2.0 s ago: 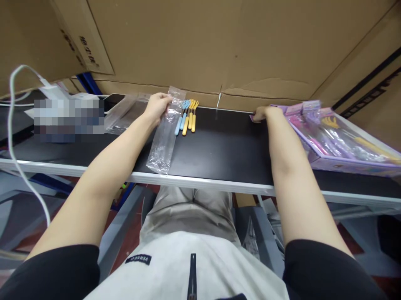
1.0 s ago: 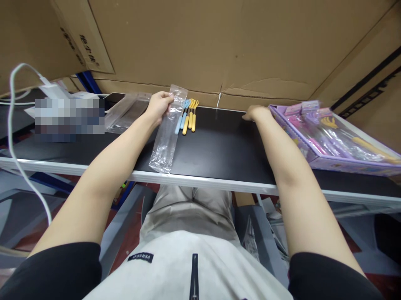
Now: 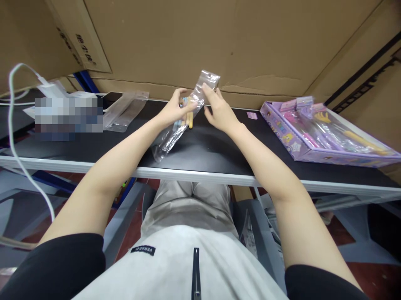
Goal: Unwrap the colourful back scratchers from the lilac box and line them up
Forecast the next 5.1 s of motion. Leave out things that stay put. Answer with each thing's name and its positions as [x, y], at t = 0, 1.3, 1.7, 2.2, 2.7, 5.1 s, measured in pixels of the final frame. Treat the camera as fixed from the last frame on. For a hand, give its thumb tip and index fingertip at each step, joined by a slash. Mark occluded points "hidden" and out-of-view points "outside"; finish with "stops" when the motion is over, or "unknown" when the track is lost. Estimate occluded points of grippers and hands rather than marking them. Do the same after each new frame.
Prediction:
clear plastic sleeve: [185, 115] [123, 109] [125, 109] [126, 109] [127, 110] [126, 112]
left hand: [197, 105]/[190, 95] [158, 110]/[135, 103] [158, 109]/[139, 109] [153, 108]/[139, 111] [151, 113]/[140, 106] [181, 106]/[183, 105]
right hand: [204, 109]/[195, 84] [206, 123]/[204, 114] stops

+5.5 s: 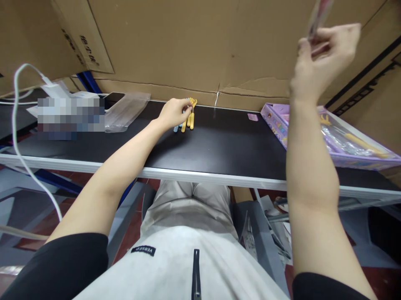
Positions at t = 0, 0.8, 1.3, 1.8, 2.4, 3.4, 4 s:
pink back scratcher: [315, 29] [222, 96] [225, 102] [227, 104] [225, 106] [211, 102] [169, 92]
clear plastic sleeve: [316, 25] [232, 94] [233, 99] [235, 101] [233, 103] [222, 104] [247, 99]
small pink label card: hidden [265, 84] [268, 88] [275, 92] [272, 94] [259, 101] [288, 107]
left hand: [190, 109]/[192, 109] [198, 103]/[197, 108] [202, 111]/[196, 109] [201, 108]/[193, 98] [196, 115]/[195, 113] [183, 105]/[185, 101] [175, 89]/[170, 87]
right hand: [301, 42]/[305, 41] [221, 86]/[225, 99] [224, 89]/[224, 100] [237, 87]/[233, 96] [231, 95]/[232, 102] [249, 90]/[242, 97] [281, 101]/[269, 94]

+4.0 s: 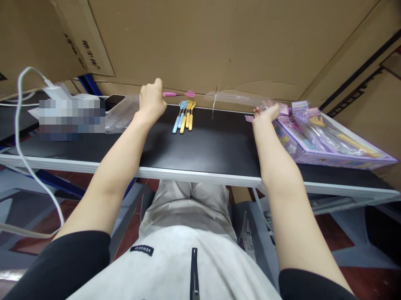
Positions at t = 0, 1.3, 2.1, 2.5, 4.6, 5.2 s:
pink back scratcher: [168, 94] [177, 115] stops
clear plastic sleeve: [244, 101] [232, 103] [193, 145] [188, 149] [174, 127] [172, 127]
small pink label card: [284, 109] [271, 100] [207, 104] [199, 106] hidden [250, 116]
left hand: [174, 92]/[169, 90] [178, 123]/[179, 120] [199, 109]/[197, 115] [192, 111]/[190, 113] [170, 85]/[160, 89] [168, 96]/[162, 88]
right hand: [276, 103]/[265, 96] [265, 95]/[256, 95] [199, 107]/[203, 112] [197, 108]/[207, 113] unknown

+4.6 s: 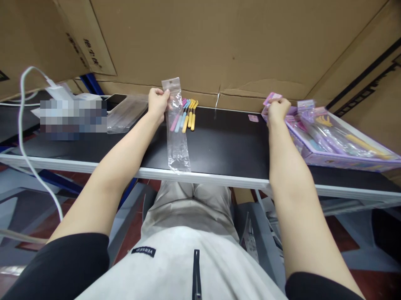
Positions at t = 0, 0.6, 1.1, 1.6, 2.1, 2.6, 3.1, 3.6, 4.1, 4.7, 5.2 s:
clear plastic sleeve: [176, 127] [174, 125] [176, 128] [176, 128] [178, 123] [184, 129] [204, 103] [194, 65] [127, 112] [129, 110] [129, 109]
left hand: [171, 85]/[162, 89] [170, 95]/[163, 87] [174, 104]/[172, 89] [175, 105]/[174, 90] [183, 104]/[182, 90] [198, 112]/[200, 97] [204, 127]/[205, 97] [189, 96]/[186, 76] [136, 106]/[125, 98] [145, 118]/[130, 111] [154, 110]/[146, 101]

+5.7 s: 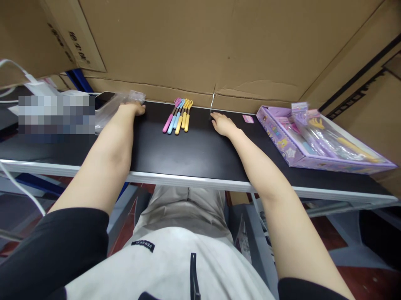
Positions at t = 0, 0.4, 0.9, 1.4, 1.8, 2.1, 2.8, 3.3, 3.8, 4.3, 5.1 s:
pink back scratcher: hidden hidden [299, 134] [296, 132] [303, 90] [283, 54] [221, 107] [216, 111] [215, 107] [214, 106] [190, 90]
clear plastic sleeve: hidden hidden hidden [297, 131] [311, 76] [298, 45] [227, 107] [221, 111] [221, 109] [220, 107] hidden
small pink label card: hidden hidden hidden hidden [336, 34] [371, 8] [263, 97] [251, 99] [255, 103] [256, 107] hidden
left hand: [152, 106]/[142, 106] [147, 86]/[144, 80] [161, 89]/[163, 84] [168, 96]/[164, 92] [170, 102]/[169, 95] [191, 110]/[190, 105] [197, 119]/[195, 116] [193, 119]/[189, 122] [191, 115]/[190, 114] [187, 115]/[190, 109] [160, 92]/[162, 89]
right hand: [213, 121]/[211, 114] [238, 96]/[239, 85] [281, 112]/[289, 123] [281, 128]/[289, 132] [303, 92]/[305, 88] [277, 57]/[286, 62] [232, 90]/[233, 104] [239, 97]/[242, 96] [247, 98]/[246, 96] [245, 102]/[247, 98] unknown

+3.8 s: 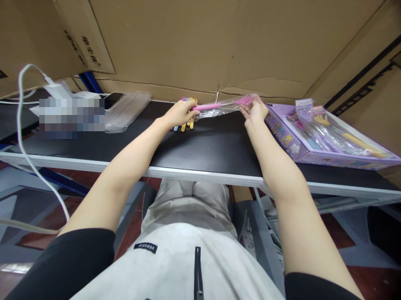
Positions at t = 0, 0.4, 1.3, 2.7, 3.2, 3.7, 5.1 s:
pink back scratcher: [220, 105] [219, 104] [196, 89] [170, 94] [175, 112] [175, 113] [179, 103]
clear plastic sleeve: [226, 107] [224, 105] hidden [238, 102] [236, 103] [234, 104] [183, 142]
small pink label card: [259, 101] [260, 104] hidden hidden hidden hidden [204, 107]
left hand: [196, 113]/[196, 112] [192, 113]/[195, 107] [167, 91]/[169, 88] [172, 92]/[168, 88] [170, 123]/[169, 122] [183, 136]/[181, 120] [200, 111]/[198, 114]

